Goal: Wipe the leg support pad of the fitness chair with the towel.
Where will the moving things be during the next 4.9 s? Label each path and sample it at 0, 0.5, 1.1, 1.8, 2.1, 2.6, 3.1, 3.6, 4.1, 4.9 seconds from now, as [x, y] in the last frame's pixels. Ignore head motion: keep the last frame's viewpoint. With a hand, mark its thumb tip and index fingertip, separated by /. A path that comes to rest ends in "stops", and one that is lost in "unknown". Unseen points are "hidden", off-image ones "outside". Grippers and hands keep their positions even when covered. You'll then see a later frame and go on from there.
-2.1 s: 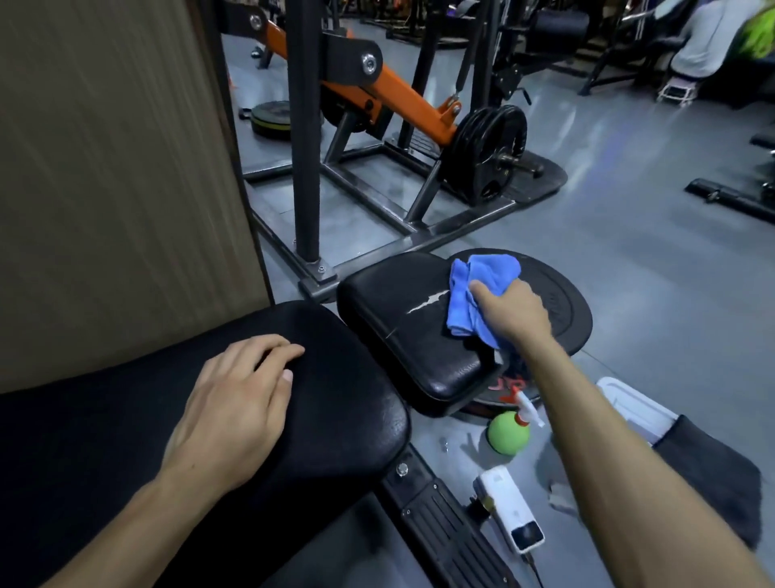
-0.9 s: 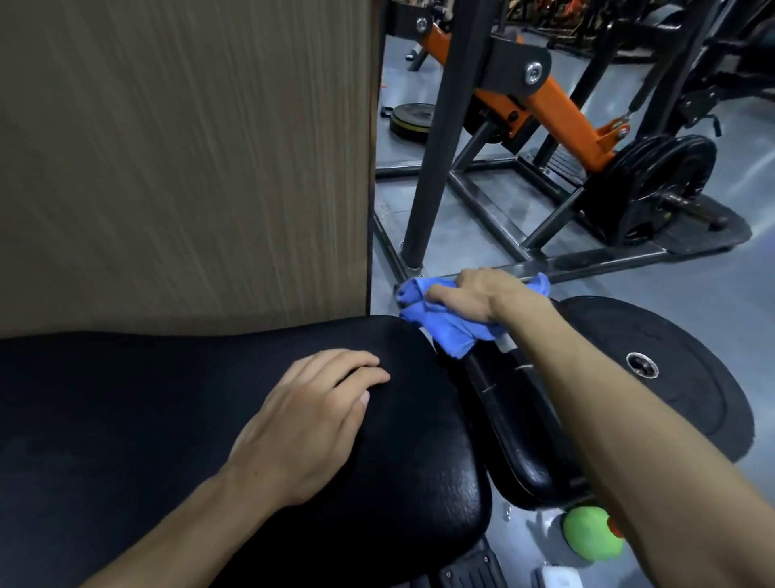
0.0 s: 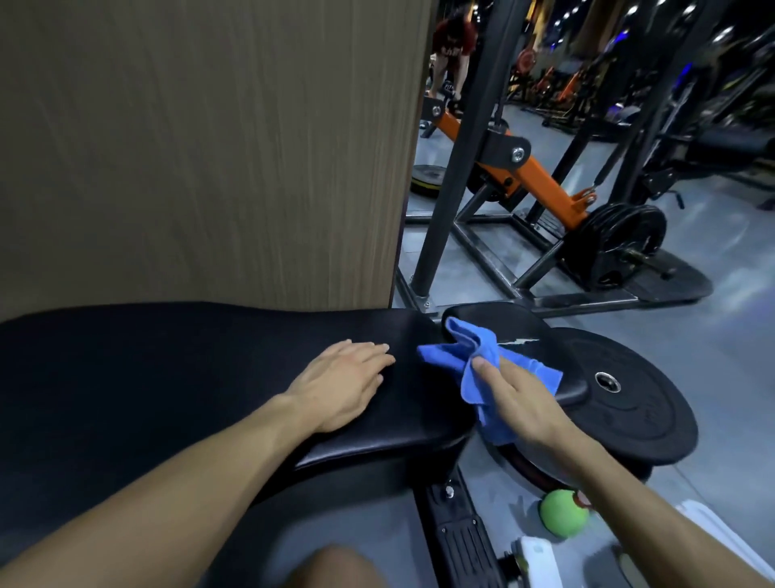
blue towel: [487, 370] [422, 361] [389, 341] [391, 317] [293, 323] [352, 319] [286, 322] [70, 322] [206, 312] outside
left hand: [379, 372]/[393, 351] [250, 376]/[272, 354] [254, 373]/[273, 351] [254, 372]/[271, 350] [253, 372]/[270, 350] [255, 378]/[270, 350] [27, 371]/[62, 357] outside outside outside
right hand: [478, 360]/[478, 388] [399, 336]/[410, 328] [366, 320]/[378, 304] [374, 292]/[400, 303] [274, 302]/[297, 310] [323, 295]/[354, 303] [249, 301]/[297, 315] [21, 315]/[74, 306] [176, 292]/[220, 306] outside

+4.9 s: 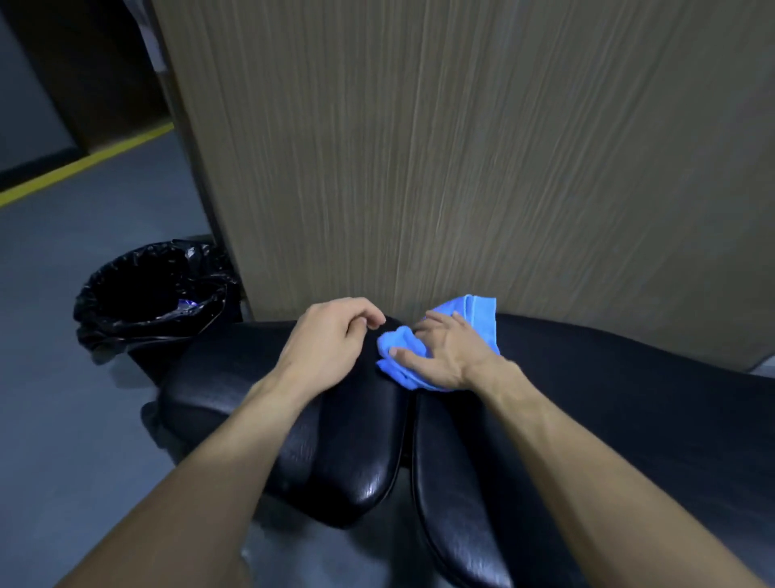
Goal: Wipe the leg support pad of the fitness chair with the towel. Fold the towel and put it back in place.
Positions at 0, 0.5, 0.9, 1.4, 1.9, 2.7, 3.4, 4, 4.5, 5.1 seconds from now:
blue towel: [438, 343] [456, 431] [448, 343] [374, 319] [369, 313] [360, 310] [206, 339] [166, 378] [252, 435] [428, 531]
left hand: [354, 322]/[379, 323] [311, 367]/[338, 374] [236, 378]/[259, 378] [218, 327]/[244, 329] [201, 312]/[228, 317] [148, 290]/[186, 291] [109, 309]/[149, 303] [36, 378]/[90, 360] [78, 436]/[133, 419] [256, 545]/[298, 511]
right hand: [395, 351]/[416, 354] [398, 451]/[413, 395] [407, 336]/[421, 322] [358, 293]/[376, 314] [357, 297]/[379, 309] [336, 292]/[380, 309] [168, 357]/[190, 340] [110, 437]/[154, 416] [273, 542]/[223, 483] [460, 569]/[420, 519]

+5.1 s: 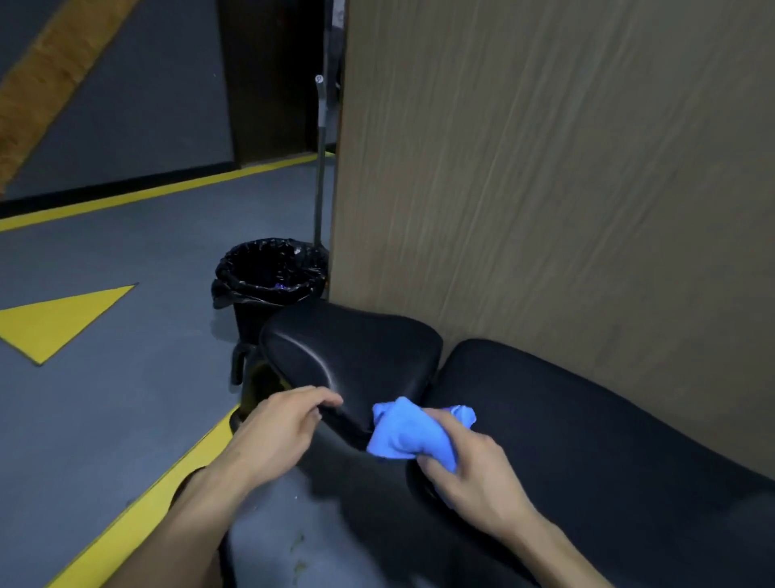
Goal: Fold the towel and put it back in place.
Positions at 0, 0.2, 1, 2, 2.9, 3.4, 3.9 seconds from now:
blue towel: [415, 433] [521, 494] outside outside hidden hidden outside
left hand: [309, 411]/[338, 404] [415, 457]/[428, 440] outside outside unknown
right hand: [429, 460]/[412, 425] [538, 484]/[521, 471] outside outside unknown

